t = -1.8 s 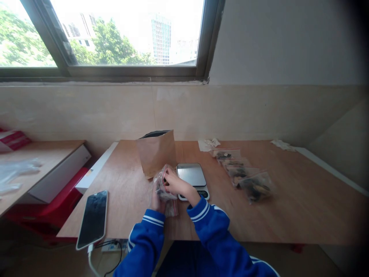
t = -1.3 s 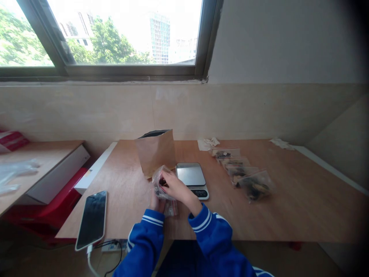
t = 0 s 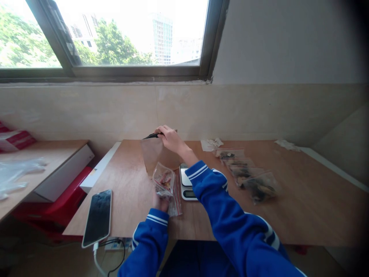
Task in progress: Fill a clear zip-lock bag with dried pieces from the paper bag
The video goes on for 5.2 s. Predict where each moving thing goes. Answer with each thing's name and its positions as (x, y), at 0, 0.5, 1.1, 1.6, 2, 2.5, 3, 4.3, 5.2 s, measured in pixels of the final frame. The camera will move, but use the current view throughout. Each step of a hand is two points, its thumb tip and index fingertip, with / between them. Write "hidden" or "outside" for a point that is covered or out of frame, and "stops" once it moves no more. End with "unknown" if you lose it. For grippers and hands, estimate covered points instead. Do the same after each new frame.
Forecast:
handful of dried pieces: (165, 184) (164, 185) (160, 190) (166, 185) (167, 189) (168, 179) (169, 178) (177, 129) (164, 132)
left hand: (162, 183)/(162, 174) (159, 181)/(164, 175) (157, 182)/(161, 178) (160, 180)/(164, 177) (161, 182)/(168, 181) (157, 180)/(167, 176) (163, 181)/(166, 178) (160, 182)/(163, 175) (160, 182)/(164, 176)
right hand: (159, 134)/(154, 134) (156, 137)/(157, 137) (165, 142)/(157, 146) (171, 198)/(166, 191) (171, 203)/(163, 191) (167, 185)/(167, 183) (166, 186)/(165, 182) (173, 132)/(177, 119) (164, 134)/(159, 130)

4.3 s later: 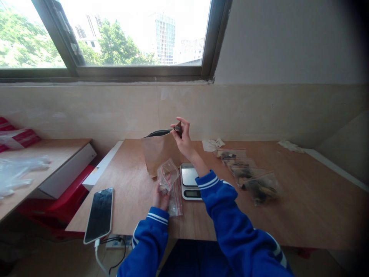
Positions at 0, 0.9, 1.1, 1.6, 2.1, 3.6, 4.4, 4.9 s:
clear zip-lock bag: (168, 176) (167, 176) (167, 176) (167, 176) (168, 176) (167, 175) (169, 177) (184, 179)
handful of dried pieces: (178, 129) (165, 131) (162, 127) (160, 134) hidden hidden hidden hidden
tan and dark dried piece: hidden hidden hidden hidden (166, 187) (175, 121) hidden hidden
left hand: (161, 181)/(164, 175) (161, 181)/(165, 175) (161, 181)/(165, 175) (160, 181)/(164, 175) (160, 180)/(166, 174) (164, 185)/(163, 176) (165, 188)/(162, 174) (171, 189)/(175, 176)
right hand: (174, 131)/(178, 118) (165, 134)/(160, 130) (162, 129)/(158, 129) (156, 133)/(156, 133) (173, 135)/(169, 139) (175, 124)/(173, 122) (169, 132)/(169, 127) (192, 159)/(188, 161)

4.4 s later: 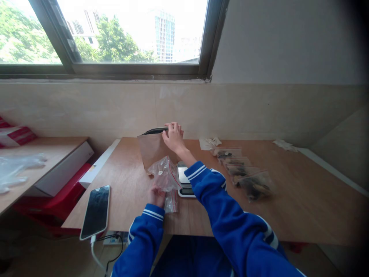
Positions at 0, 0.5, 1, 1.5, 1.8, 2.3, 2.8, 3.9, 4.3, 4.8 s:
clear zip-lock bag: (165, 175) (180, 177) (171, 182) (162, 186) (163, 191) (164, 189) (163, 188) (163, 188) (163, 188) hidden
clear zip-lock bag: (256, 186) (256, 186) (256, 186) (256, 186) (257, 184) (240, 176) (179, 196) (189, 206) (187, 187) (166, 188)
left hand: (162, 185)/(159, 172) (167, 187)/(171, 174) (164, 179)/(161, 180) (155, 185)/(152, 184) (158, 187)/(150, 177) (176, 191)/(171, 181) (176, 183)/(178, 194) (187, 192)/(184, 204) (162, 183)/(164, 201) (159, 176)/(166, 173)
right hand: (165, 131)/(165, 126) (188, 158)/(184, 159) (179, 180)/(183, 169) (221, 178)/(225, 172) (245, 180)/(250, 177) (242, 187)/(242, 179) (194, 201)/(181, 197) (185, 193)/(189, 208) (211, 174)/(210, 187) (179, 183)/(183, 179)

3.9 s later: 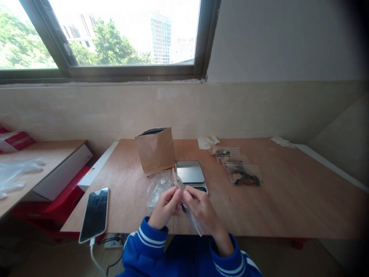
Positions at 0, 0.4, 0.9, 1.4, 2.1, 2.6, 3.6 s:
clear zip-lock bag: (187, 205) (184, 186) (164, 188) stops
left hand: (184, 191)/(181, 203) (160, 183)/(162, 201) (157, 177)/(165, 173) (157, 178)/(165, 176) (158, 179)/(164, 178) (157, 179)/(165, 180) (157, 179)/(162, 175)
right hand: (182, 192)/(186, 207) (208, 172)/(207, 186) (176, 182)/(180, 179) (163, 184)/(159, 179) (161, 194)/(159, 184) (162, 192)/(159, 190) (164, 186)/(157, 183)

